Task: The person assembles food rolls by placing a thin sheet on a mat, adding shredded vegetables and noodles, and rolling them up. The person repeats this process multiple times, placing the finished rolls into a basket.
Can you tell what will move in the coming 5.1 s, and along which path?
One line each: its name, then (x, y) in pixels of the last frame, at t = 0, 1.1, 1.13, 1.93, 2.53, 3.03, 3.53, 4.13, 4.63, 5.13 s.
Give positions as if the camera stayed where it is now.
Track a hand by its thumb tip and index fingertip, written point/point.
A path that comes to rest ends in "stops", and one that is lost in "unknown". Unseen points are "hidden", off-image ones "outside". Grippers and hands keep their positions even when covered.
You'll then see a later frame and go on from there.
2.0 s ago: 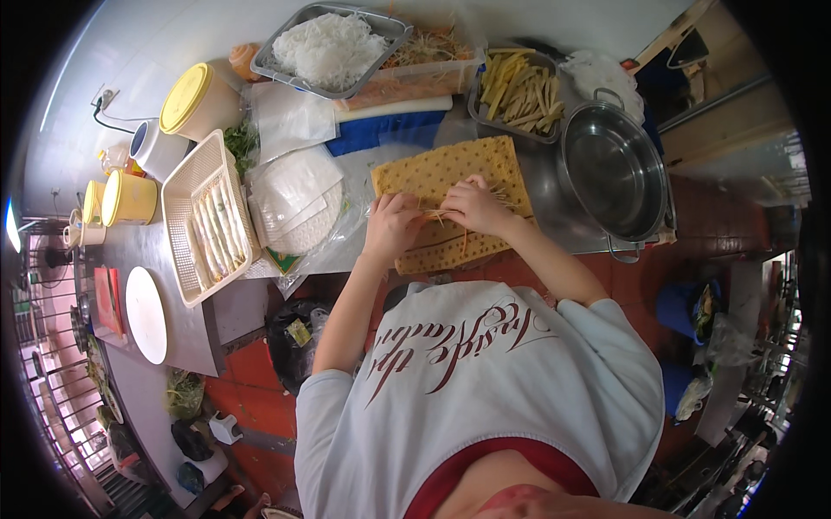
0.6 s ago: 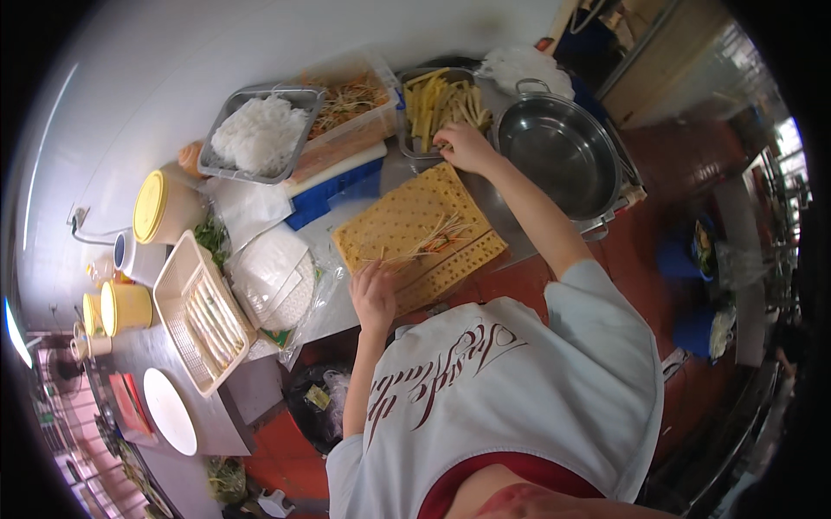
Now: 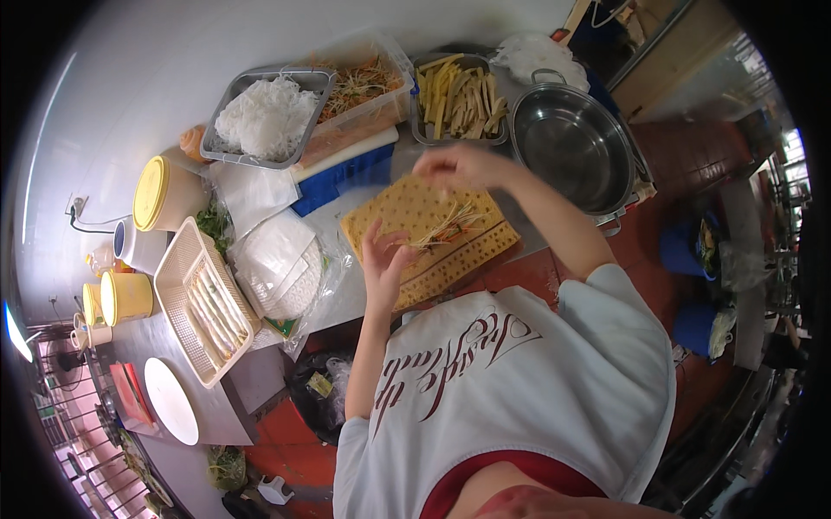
pale food strip: (417, 175) (420, 260) (420, 260) (420, 260) (420, 260) (420, 260) hidden hidden hidden hidden
pale food strip: hidden (458, 119) (456, 119) (446, 171) (453, 231) (453, 231) (453, 231) hidden hidden hidden
yellow food strip: hidden hidden hidden hidden (438, 127) (429, 143) (429, 250) stops
bunch of white noodles: hidden hidden hidden hidden hidden hidden hidden (237, 87) (278, 72) (376, 124)
left hand: (401, 244)/(395, 227) (385, 270)/(378, 265) (385, 269)/(378, 265) (399, 269)/(381, 262) (405, 271)/(383, 261) (408, 273)/(383, 262) (408, 270)/(383, 259) (385, 254)/(365, 248) (279, 113)/(262, 102) (301, 163)/(295, 137)
right hand: (428, 186)/(414, 179) (461, 128)/(461, 105) (461, 129)/(460, 106) (454, 165)/(454, 163) (438, 126)/(450, 119) (441, 164)/(447, 156) (389, 186)/(382, 174) (237, 87)/(237, 85) outside (371, 113)/(363, 116)

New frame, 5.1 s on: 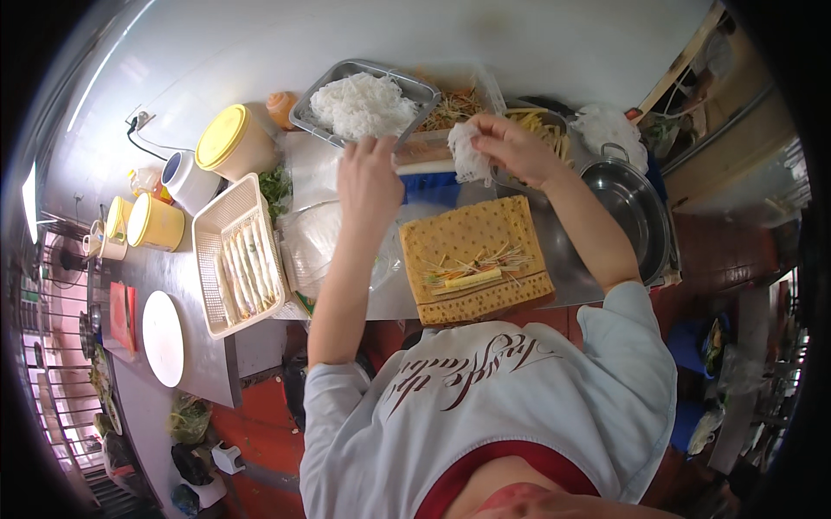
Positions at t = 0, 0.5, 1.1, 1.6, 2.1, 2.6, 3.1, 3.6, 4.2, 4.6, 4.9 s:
bunch of white noodles: (469, 152) (474, 246) (465, 258) (470, 262) (476, 262) (469, 264) (468, 264) (477, 263) (473, 265) stops
left hand: (390, 163)/(392, 138) (457, 256)/(457, 246) (458, 264)/(456, 253) (431, 270)/(434, 263) (423, 281)/(430, 274) (419, 283)/(418, 272) (407, 287)/(415, 271) (441, 283)/(442, 273) (427, 255)/(456, 255) (428, 260)/(454, 255) (440, 265)/(459, 259)
right hand: (468, 141)/(459, 141) (495, 244)/(486, 234) (484, 258)/(477, 248) (505, 257)/(501, 251) (524, 248)/(524, 247) (518, 257)/(517, 241) (517, 256)/(514, 250) (520, 255)/(519, 243) (482, 266)/(480, 260) stops

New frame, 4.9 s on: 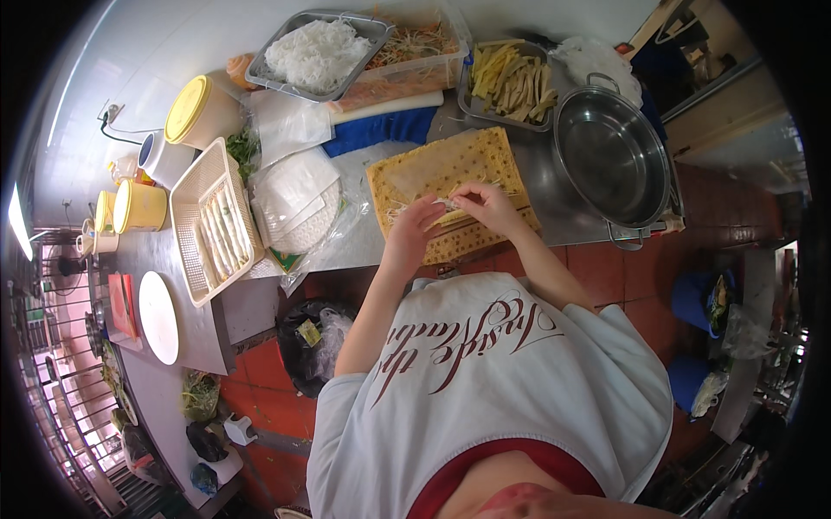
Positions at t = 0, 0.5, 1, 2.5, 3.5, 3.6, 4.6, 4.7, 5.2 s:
left hand: (411, 204)/(433, 197) (410, 202)/(435, 200) (411, 203)/(429, 200) (397, 171)/(388, 161) (450, 265)/(448, 256) (452, 270)/(451, 258) (446, 202)/(445, 196) stops
right hand: (455, 202)/(451, 200) (455, 204)/(454, 199) (458, 214)/(457, 208) (488, 237)/(494, 213) (482, 245)/(482, 243) (481, 244)/(482, 242) (457, 182)/(459, 167) (460, 200)/(455, 184) (460, 192)/(452, 182)

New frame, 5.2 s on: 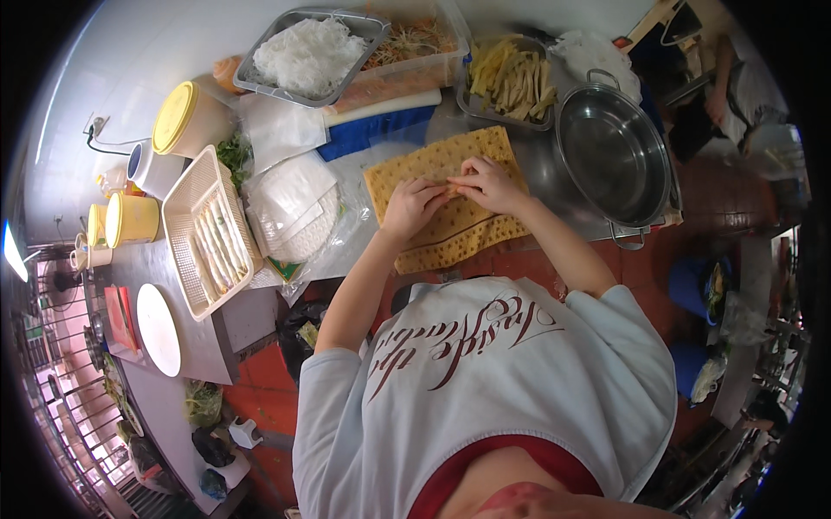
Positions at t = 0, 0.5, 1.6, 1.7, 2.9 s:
translucent rice paper sheet: (449, 186) (449, 178) (441, 167) (442, 165) (428, 148)
left hand: (445, 200)/(444, 190) (436, 193)/(436, 183) (416, 177)/(414, 166) (418, 177)/(417, 168) (416, 167)/(400, 139)
right hand: (460, 191)/(452, 182) (463, 174)/(455, 171) (462, 169)/(452, 159) (462, 166)/(452, 157) (441, 149)/(429, 105)

